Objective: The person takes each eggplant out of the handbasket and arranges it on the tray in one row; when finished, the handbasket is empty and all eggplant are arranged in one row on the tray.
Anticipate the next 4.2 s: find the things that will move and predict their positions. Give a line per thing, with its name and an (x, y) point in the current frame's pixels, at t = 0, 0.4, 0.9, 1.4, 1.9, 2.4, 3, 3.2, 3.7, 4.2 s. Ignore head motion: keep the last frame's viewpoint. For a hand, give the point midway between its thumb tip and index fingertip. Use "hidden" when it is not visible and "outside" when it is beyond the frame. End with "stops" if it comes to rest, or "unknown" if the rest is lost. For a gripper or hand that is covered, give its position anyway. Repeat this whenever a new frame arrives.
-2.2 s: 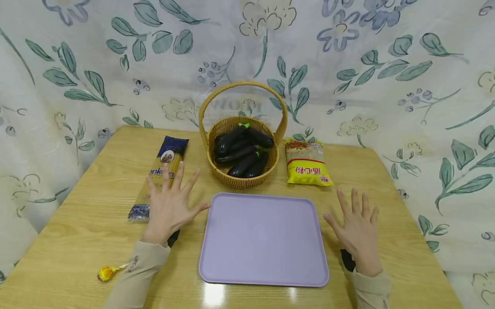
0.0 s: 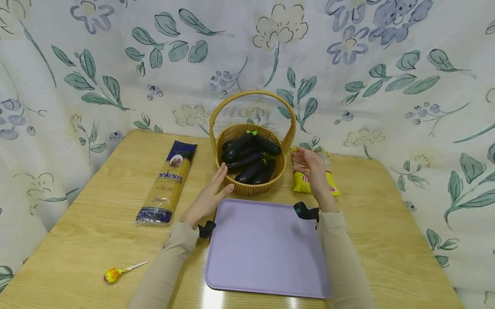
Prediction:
dark purple eggplant: (237, 146) (237, 146) (237, 146) (237, 146) (237, 146) (236, 146) (227, 145) (225, 145) (228, 145) (241, 146)
right hand: (296, 148) (278, 139) (264, 134) (257, 133) (250, 134) (244, 133) (229, 132) (224, 136) (225, 135) (240, 134)

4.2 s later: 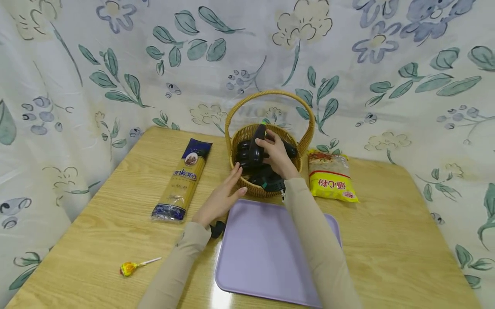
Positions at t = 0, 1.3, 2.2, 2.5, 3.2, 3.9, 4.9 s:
dark purple eggplant: (257, 147) (260, 190) (252, 224) (245, 231) (243, 232) (237, 233) (244, 239)
right hand: (256, 134) (259, 174) (246, 209) (239, 217) (236, 220) (237, 223) (238, 227)

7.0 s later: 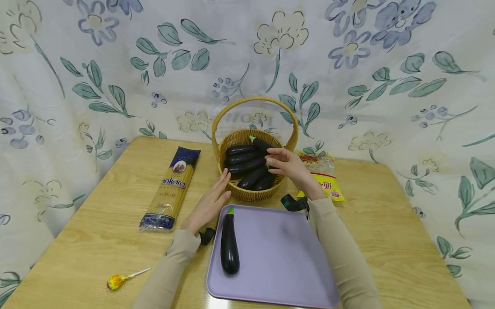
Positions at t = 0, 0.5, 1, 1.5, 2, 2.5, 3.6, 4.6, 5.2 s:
dark purple eggplant: (265, 147) (265, 147) (267, 148) (265, 148) (265, 149) (261, 151) (263, 150) (263, 163) (263, 177)
right hand: (263, 155) (268, 141) (264, 136) (258, 132) (261, 135) (256, 142) (259, 143) (260, 156) (258, 169)

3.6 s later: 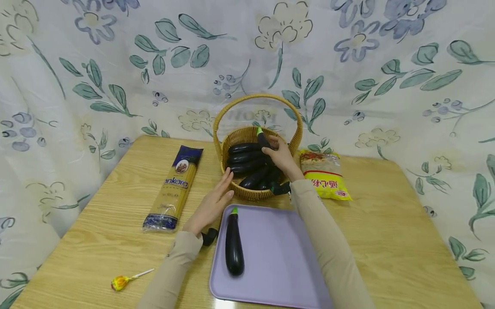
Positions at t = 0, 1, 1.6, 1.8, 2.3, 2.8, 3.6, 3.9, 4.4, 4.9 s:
dark purple eggplant: (266, 149) (266, 162) (266, 176) (265, 180) (264, 190) (260, 202) (251, 228) (250, 233) (248, 241) (250, 242)
right hand: (261, 141) (263, 155) (261, 168) (261, 172) (260, 181) (256, 192) (247, 219) (246, 225) (245, 228) (248, 224)

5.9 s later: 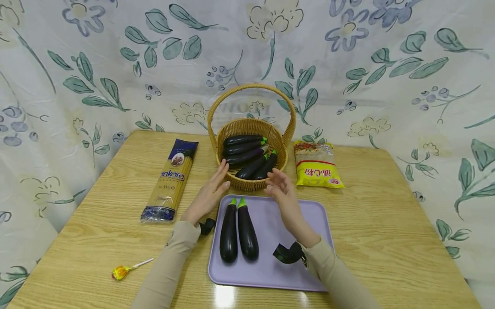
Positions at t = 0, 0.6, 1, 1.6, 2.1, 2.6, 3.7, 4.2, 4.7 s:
right hand: (265, 178) (265, 160) (263, 153) (259, 145) (255, 141) (252, 138) (247, 135) (244, 134) (241, 132)

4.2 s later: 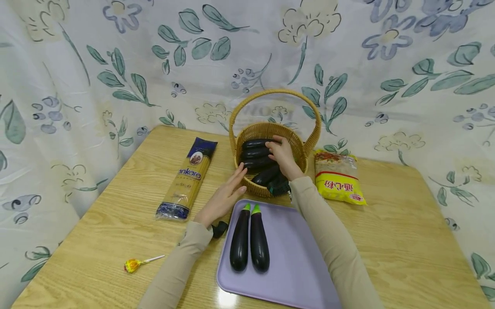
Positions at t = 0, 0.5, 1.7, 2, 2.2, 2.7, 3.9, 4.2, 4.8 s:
dark purple eggplant: (261, 143) (261, 143) (261, 143) (261, 143) (257, 143) (259, 144) (263, 142) (263, 133) (264, 131)
right hand: (265, 139) (262, 136) (260, 134) (258, 136) (257, 135) (251, 137) (254, 142) (256, 134) (257, 131)

